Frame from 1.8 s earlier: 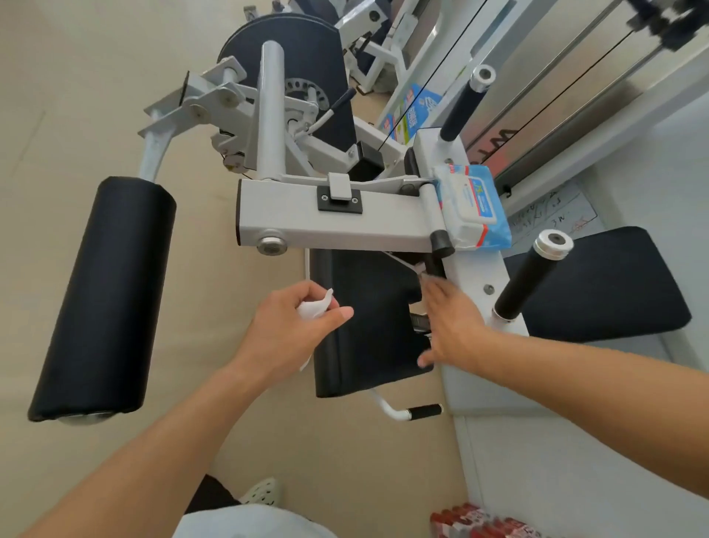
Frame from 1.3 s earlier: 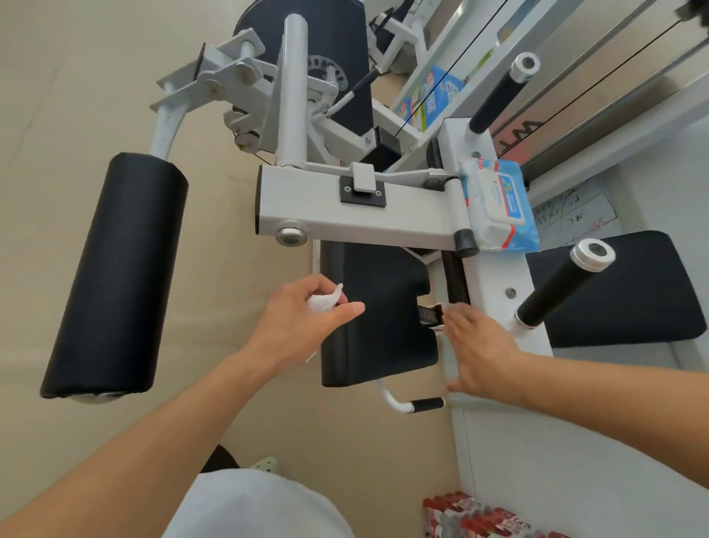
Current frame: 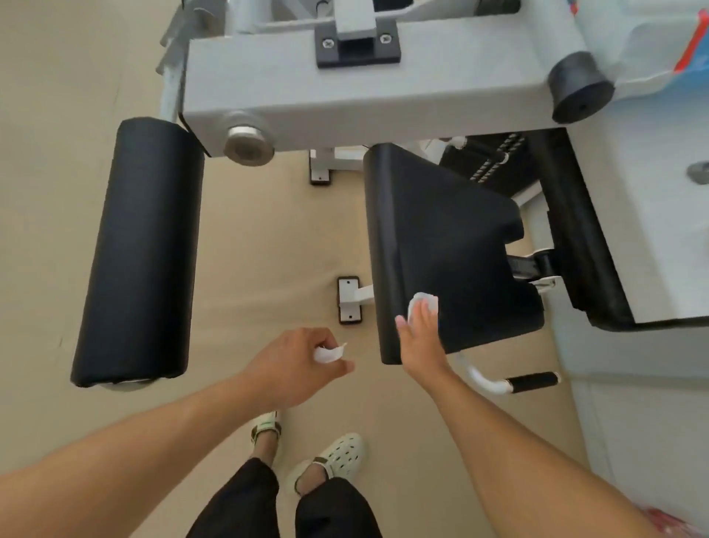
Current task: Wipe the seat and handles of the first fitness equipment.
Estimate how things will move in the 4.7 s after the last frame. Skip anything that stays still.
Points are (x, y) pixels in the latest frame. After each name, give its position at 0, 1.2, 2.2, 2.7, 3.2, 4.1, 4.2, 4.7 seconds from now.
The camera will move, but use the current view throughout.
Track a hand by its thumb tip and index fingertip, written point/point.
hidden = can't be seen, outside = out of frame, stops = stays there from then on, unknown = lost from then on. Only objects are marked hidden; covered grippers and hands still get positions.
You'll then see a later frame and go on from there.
crumpled white wipe with trailing strip: (329, 354) (328, 267) (336, 253) (361, 285) (375, 309) (358, 334) (354, 326) (354, 294)
white wet wipe sheet: (423, 304) (407, 304) (385, 224) (399, 316) (412, 307) (397, 316) (404, 309) (392, 261)
left hand: (355, 360)/(334, 361) (344, 267)/(341, 265) (349, 252)/(347, 243) (374, 282)/(371, 282) (404, 312)/(400, 321) (366, 335)/(372, 322) (361, 329)/(367, 317) (358, 296)/(362, 282)
right hand: (404, 316)/(419, 300) (388, 344)/(408, 299) (371, 241)/(392, 209) (410, 304)/(416, 283) (410, 307)/(415, 316) (393, 314)/(424, 293) (379, 308)/(420, 287) (381, 268)/(429, 242)

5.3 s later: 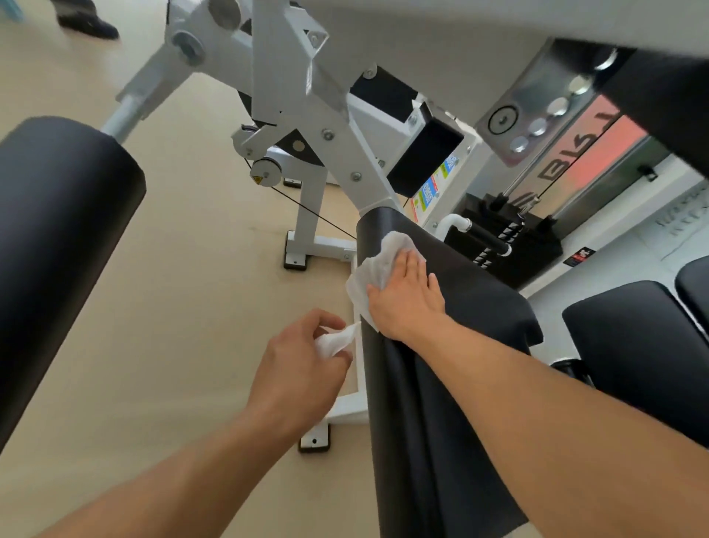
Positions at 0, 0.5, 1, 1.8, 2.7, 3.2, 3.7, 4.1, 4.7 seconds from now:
crumpled white wipe with trailing strip: (335, 342) (246, 427) (211, 441) (281, 385) (148, 488) hidden hidden hidden outside
white wet wipe sheet: (379, 272) (365, 245) (365, 403) (375, 273) (364, 318) outside hidden hidden outside
left hand: (347, 346)/(346, 323) (261, 426)/(261, 407) (236, 438)/(232, 427) (297, 381)/(295, 381) (170, 481)/(169, 481) unknown
right hand: (374, 281)/(407, 249) (366, 263)/(372, 222) (361, 437)/(361, 390) (372, 283)/(383, 244) (360, 341)/(356, 322) outside unknown

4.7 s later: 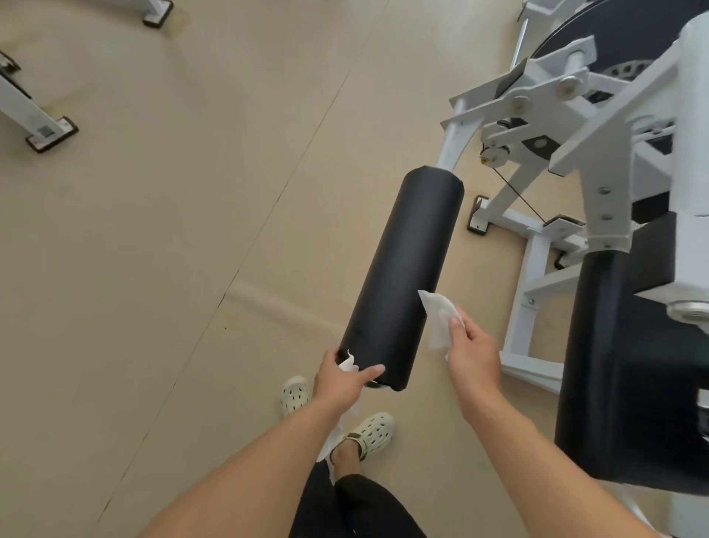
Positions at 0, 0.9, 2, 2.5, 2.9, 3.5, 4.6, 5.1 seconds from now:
crumpled white wipe with trailing strip: (348, 365) (364, 375) (376, 387) (367, 381) (376, 382) (373, 396) (356, 383) (370, 381)
white wet wipe sheet: (440, 316) (406, 263) (401, 236) (417, 225) (361, 324) (359, 329) (359, 346) (366, 314)
left hand: (384, 365)/(346, 348) (395, 368)/(333, 351) (400, 376)/(340, 359) (395, 377)/(337, 352) (395, 373)/(340, 354) (401, 383)/(326, 367) (380, 368)/(335, 351) (404, 375)/(342, 358)
right hand: (458, 313)/(451, 299) (393, 287)/(397, 255) (388, 254)/(386, 236) (401, 246)/(402, 225) (366, 355)/(347, 339) (356, 343)/(343, 335) (345, 338)/(338, 338) (355, 333)/(344, 324)

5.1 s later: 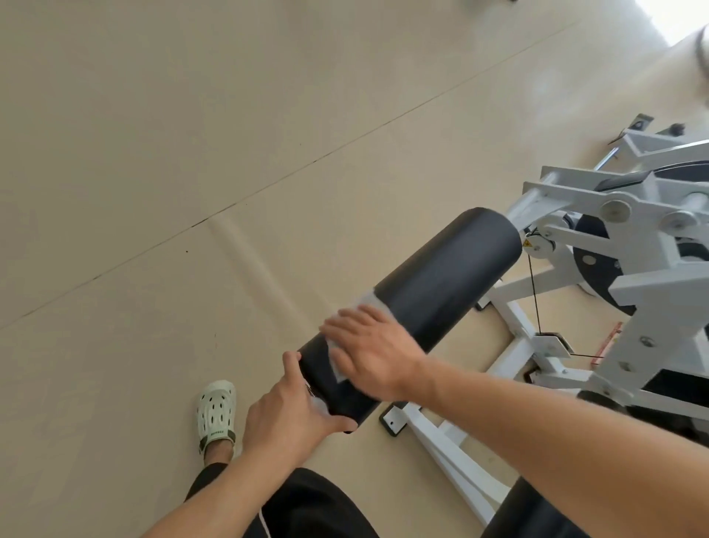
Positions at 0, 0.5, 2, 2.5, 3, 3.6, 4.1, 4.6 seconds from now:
crumpled white wipe with trailing strip: (319, 405) (299, 402) (273, 507) (319, 409) (315, 337) (303, 319) (346, 323) (356, 323)
white wet wipe sheet: (357, 327) (425, 260) (376, 301) (424, 276) (405, 291) (361, 330) (441, 248) (455, 259)
black cylindrical roller pad: (413, 313) (407, 313) (423, 306) (421, 312) (426, 309) (425, 294) (417, 303) (415, 306)
left hand: (362, 420)/(302, 360) (344, 394)/(301, 365) (362, 412)/(303, 338) (365, 422)/(311, 343) (328, 331)/(331, 326) (315, 313)/(324, 311) (387, 351)/(365, 291) (393, 362)/(368, 293)
right hand: (334, 341)/(324, 323) (397, 271)/(392, 266) (372, 332)/(354, 305) (386, 300)/(386, 277) (377, 316)/(371, 292) (306, 372)/(308, 349) (450, 243)/(465, 224) (445, 280)/(467, 247)

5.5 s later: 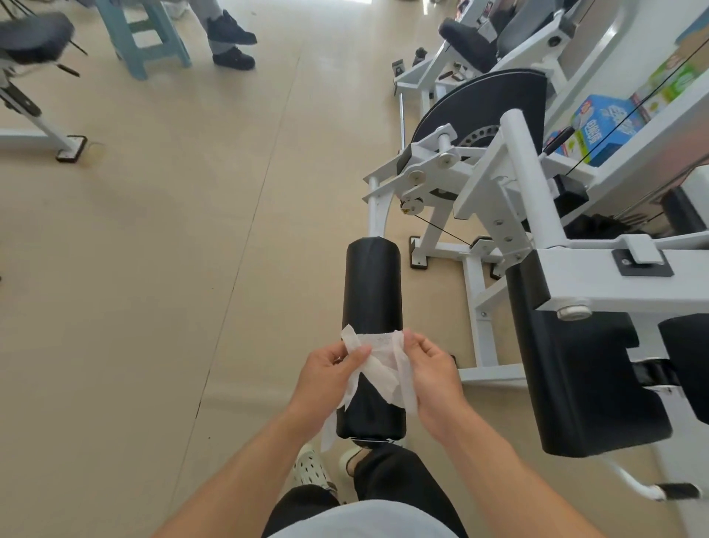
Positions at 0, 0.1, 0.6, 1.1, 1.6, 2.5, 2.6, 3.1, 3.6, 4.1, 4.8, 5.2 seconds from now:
crumpled white wipe with trailing strip: (348, 383) (347, 383) (334, 404) (334, 393) (325, 396) (339, 420) (342, 429) (353, 435) (354, 433) (357, 433) (366, 435) (374, 431)
white wet wipe sheet: (383, 364) (383, 363) (391, 352) (365, 351) (367, 343) (360, 367) (350, 395) (354, 349) (338, 335) (357, 394) (348, 421) (359, 295)
black cylindrical roller pad: (372, 322) (372, 322) (372, 322) (372, 322) (372, 322) (371, 328) (370, 329) (373, 336) (373, 340) (373, 332) (372, 331) (371, 343)
left hand: (367, 346)/(377, 351) (363, 345)/(374, 352) (360, 359)/(368, 358) (351, 342)/(366, 344) (359, 345)/(362, 354) (371, 419)/(338, 410) (379, 425)/(339, 418) (384, 424)/(332, 423) (387, 423)/(332, 423) (389, 423)/(334, 423) (396, 425)/(340, 427) (392, 415)/(347, 425)
right hand: (407, 329)/(391, 335) (406, 326)/(390, 334) (421, 308)/(408, 318) (362, 344)/(372, 331) (374, 320)/(372, 331) (366, 381)/(350, 368) (361, 409)/(343, 399) (369, 345)/(356, 334) (359, 331)/(346, 324) (375, 396)/(353, 386) (367, 425)/(345, 418) (375, 291)/(355, 287)

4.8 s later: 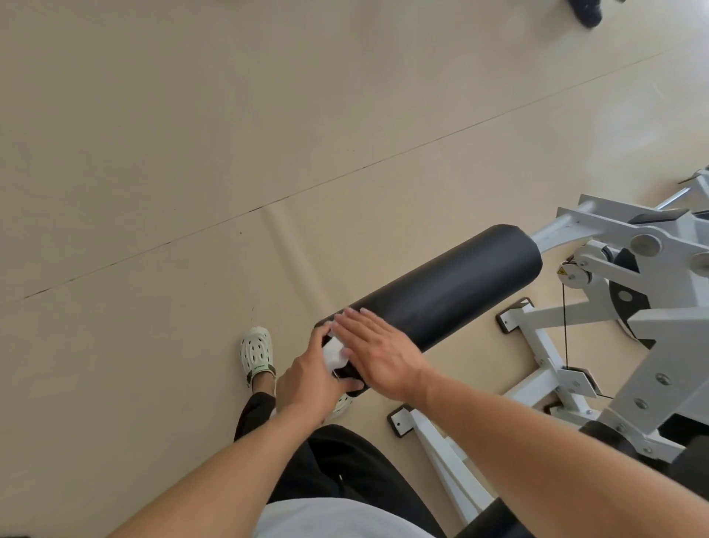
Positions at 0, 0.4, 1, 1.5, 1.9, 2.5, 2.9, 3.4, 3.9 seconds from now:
crumpled white wipe with trailing strip: (333, 354) (343, 360) (345, 344) (348, 344) (353, 350) (362, 366) (327, 318) (350, 339) (319, 321)
white wet wipe sheet: (336, 327) (463, 262) (393, 305) (372, 320) (490, 251) (426, 274) (448, 259) (474, 241) (394, 279)
left hand: (361, 380)/(325, 324) (371, 370)/(332, 329) (366, 370)/(329, 312) (365, 371)/(331, 317) (365, 371)/(330, 313) (367, 381)/(324, 307) (354, 345)/(325, 301) (364, 378)/(337, 328) (340, 357)/(321, 317)
right hand: (345, 348)/(336, 324) (480, 276)/(467, 254) (409, 322)/(394, 294) (383, 333)/(376, 312) (512, 253)/(501, 245) (440, 275)/(423, 267) (405, 274)/(399, 280) (479, 244)/(474, 249) (405, 281)/(397, 285)

